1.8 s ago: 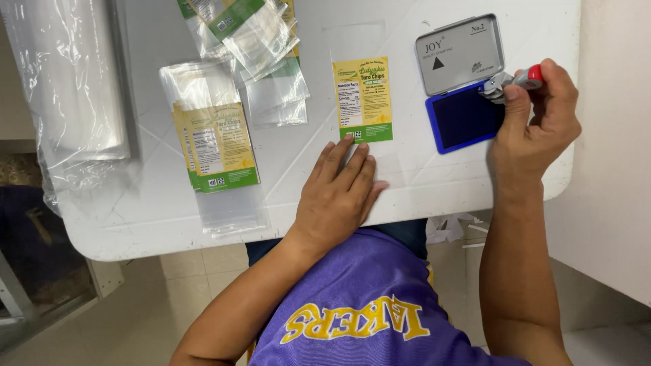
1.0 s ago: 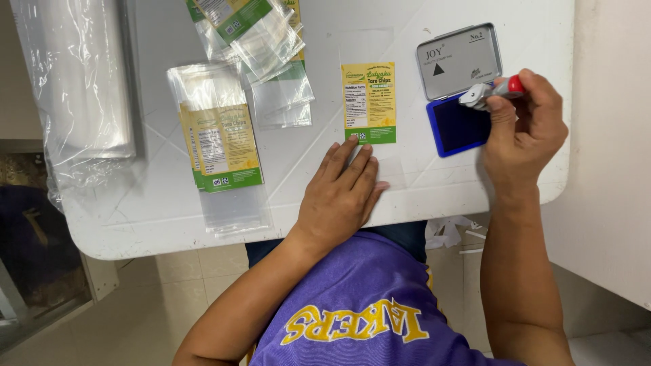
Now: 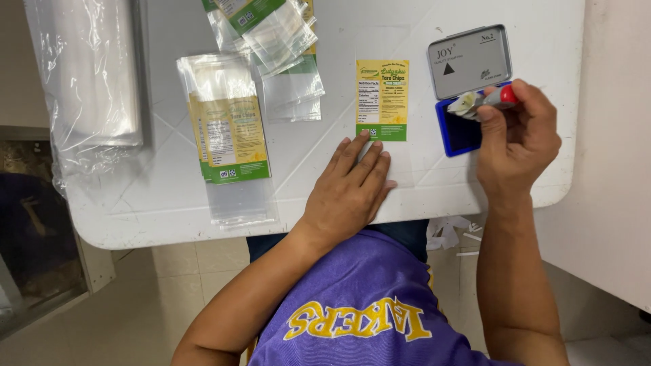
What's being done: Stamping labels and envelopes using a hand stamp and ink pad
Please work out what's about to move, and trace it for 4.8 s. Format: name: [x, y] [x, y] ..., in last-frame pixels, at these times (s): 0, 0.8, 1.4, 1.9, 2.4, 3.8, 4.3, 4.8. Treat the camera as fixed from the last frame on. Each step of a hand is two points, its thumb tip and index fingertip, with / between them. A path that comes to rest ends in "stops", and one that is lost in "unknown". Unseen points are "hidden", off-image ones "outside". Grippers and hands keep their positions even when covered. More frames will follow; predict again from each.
hand stamp with red cap: [482, 101] [403, 106] [379, 107] [379, 107] [379, 107] [379, 107] [581, 107] [555, 116]
clear bag with taro chips label: [381, 100] [381, 100] [381, 100] [381, 100] [381, 100] [381, 100] [381, 100] [403, 67]
left hand: [395, 181]/[387, 156] [397, 180]/[392, 166] [395, 179]/[392, 166] [395, 179]/[392, 166] [394, 180]/[391, 167] [395, 182]/[392, 166] [397, 183]/[391, 170] [340, 107]/[348, 90]
right hand: [485, 105]/[515, 86] [403, 111]/[420, 88] [381, 111]/[391, 90] [380, 112]/[390, 91] [382, 111]/[390, 91] [377, 112]/[390, 90] [594, 105]/[627, 95] [566, 115]/[592, 106]

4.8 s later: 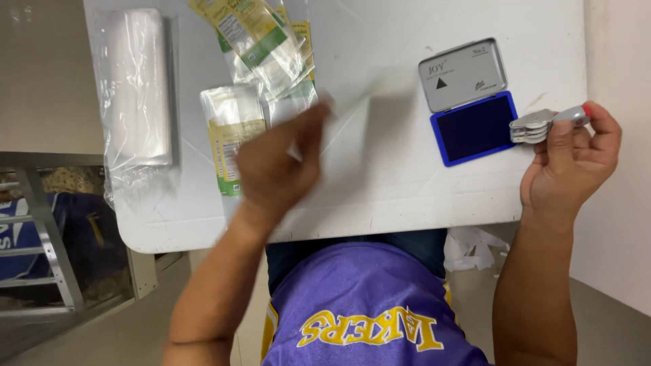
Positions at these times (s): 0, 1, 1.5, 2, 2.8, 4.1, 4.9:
hand stamp with red cap: [551, 122] [542, 124] [544, 125] [513, 118] [489, 113] [490, 111] [374, 109]
clear bag with taro chips label: [378, 85] [219, 58] stops
clear bag with taro chips label: hidden hidden [229, 159] [342, 113] [289, 131] [374, 98] [374, 98]
clear bag with taro chips label: hidden hidden hidden [330, 78] [280, 112] [281, 119] [281, 119]
left hand: [316, 123]/[322, 109] [262, 133]/[249, 137] [198, 230]/[201, 210] [343, 181]/[356, 169] [306, 192]/[311, 185] [379, 174]/[387, 160] [390, 181]/[392, 166]
right hand: [561, 120]/[588, 109] [551, 121]/[580, 111] [554, 124]/[578, 114] [512, 121]/[547, 103] [491, 116]/[512, 96] [491, 113]/[513, 95] [377, 111]/[382, 94]

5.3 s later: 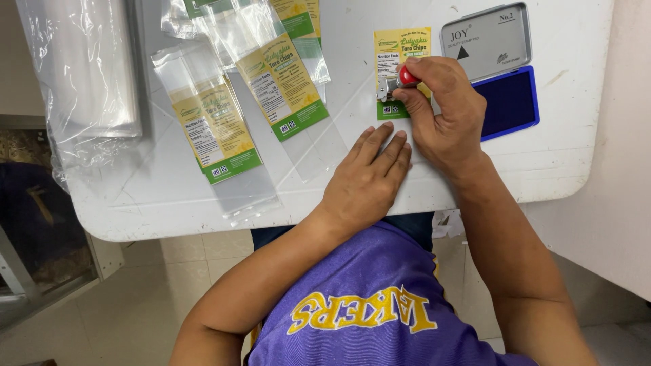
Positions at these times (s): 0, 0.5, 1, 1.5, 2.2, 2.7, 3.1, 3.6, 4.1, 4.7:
hand stamp with red cap: [397, 83] [396, 83] [396, 83] [396, 88] [611, 103] [590, 117] [587, 115] [542, 88] [530, 93] [435, 92]
clear bag with taro chips label: [397, 67] [397, 67] [397, 67] [397, 67] [408, 54] outside outside stops
clear bag with taro chips label: [282, 87] [282, 87] [282, 87] [282, 87] [282, 87] [282, 87] [280, 83] [380, 101] [394, 93] [394, 93]
left hand: [408, 162]/[408, 147] [408, 161]/[410, 145] [411, 157]/[410, 141] [412, 158]/[411, 141] [360, 104]/[370, 78] [206, 29]/[223, 32] [335, 157]/[314, 114] [410, 215]/[405, 176] [416, 199]/[406, 169] [413, 201]/[406, 168]
right hand: [398, 84]/[409, 65] [401, 86]/[410, 66] [395, 91]/[407, 66] [396, 95]/[407, 72] [625, 105]/outside [602, 113]/[628, 109] [598, 110]/[620, 107] [544, 90]/[579, 72] [533, 97]/[559, 84] [438, 100]/[461, 75]

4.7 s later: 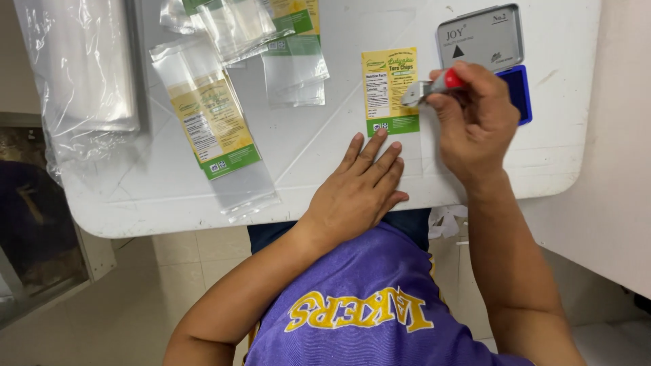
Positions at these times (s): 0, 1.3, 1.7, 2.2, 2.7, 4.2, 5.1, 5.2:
hand stamp with red cap: [431, 86] [382, 107] [382, 108] [512, 80] [565, 101] [554, 102] [507, 86] [505, 86]
clear bag with taro chips label: [391, 91] [391, 91] [391, 91] [391, 91] [380, 90] hidden outside outside
clear bag with taro chips label: hidden hidden hidden hidden hidden [281, 57] [386, 77] [386, 77]
left hand: [409, 196]/[402, 163] [410, 190]/[402, 157] [410, 189]/[402, 156] [410, 203]/[402, 164] [327, 127]/[340, 101] [325, 185]/[333, 163] [378, 164]/[387, 151] [380, 163]/[388, 150]
right hand: [433, 95]/[456, 70] [381, 114]/[390, 91] [380, 112]/[392, 91] [521, 83]/[563, 63] [577, 98]/[606, 93] [564, 100]/[598, 94] [509, 88]/[536, 68] [508, 89]/[533, 71]

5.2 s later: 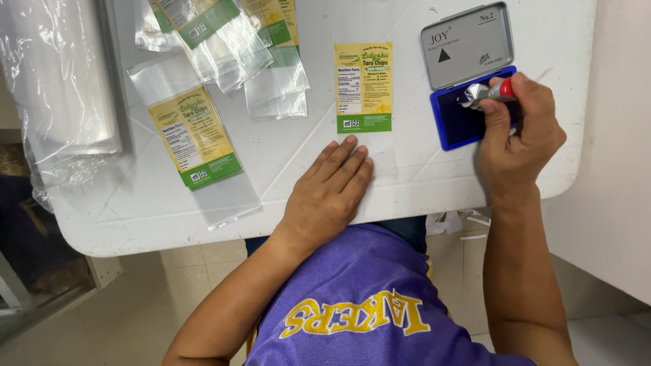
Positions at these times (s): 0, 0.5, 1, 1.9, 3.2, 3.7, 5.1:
hand stamp with red cap: [488, 94] [486, 92] [380, 99] [357, 100] [424, 83] [567, 116] [556, 117]
clear bag with taro chips label: [364, 87] [364, 87] [364, 87] [364, 87] [364, 87] [371, 98] [189, 27]
left hand: [363, 175]/[370, 161] [364, 177]/[371, 161] [362, 184]/[375, 167] [362, 182]/[374, 167] [366, 180]/[374, 167] [347, 184]/[369, 166] [243, 196]/[199, 160]
right hand: [492, 96]/[515, 78] [488, 96]/[519, 75] [381, 104]/[393, 84] [358, 104]/[364, 87] [430, 85]/[463, 62] [576, 117]/[617, 113] [570, 118]/[579, 107]

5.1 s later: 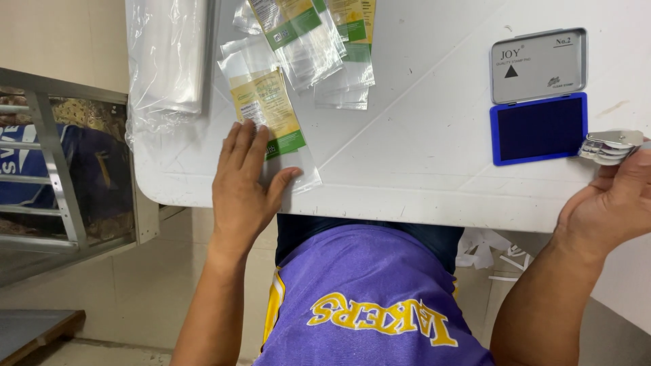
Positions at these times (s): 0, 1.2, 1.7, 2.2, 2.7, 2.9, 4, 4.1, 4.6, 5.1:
hand stamp with red cap: [626, 146] [622, 144] [622, 144] [623, 144] [620, 143] [620, 144] [618, 142] [618, 142] stops
thin stack of labeled clear bags: [267, 114] [271, 117] [328, 155] [364, 141] [357, 143] [374, 121] [367, 82] stops
left hand: [297, 169]/[266, 129] [285, 159]/[267, 124] [325, 202]/[319, 170] [357, 184]/[352, 156] [322, 222]/[323, 189] [360, 206]/[346, 174] [376, 170]/[359, 143] stops
right hand: [643, 149]/outside [637, 145]/outside [633, 143]/outside [636, 143]/outside [634, 144]/outside [632, 142]/outside [630, 142]/outside [631, 142]/[645, 135] [626, 142]/[639, 135] [624, 140]/outside

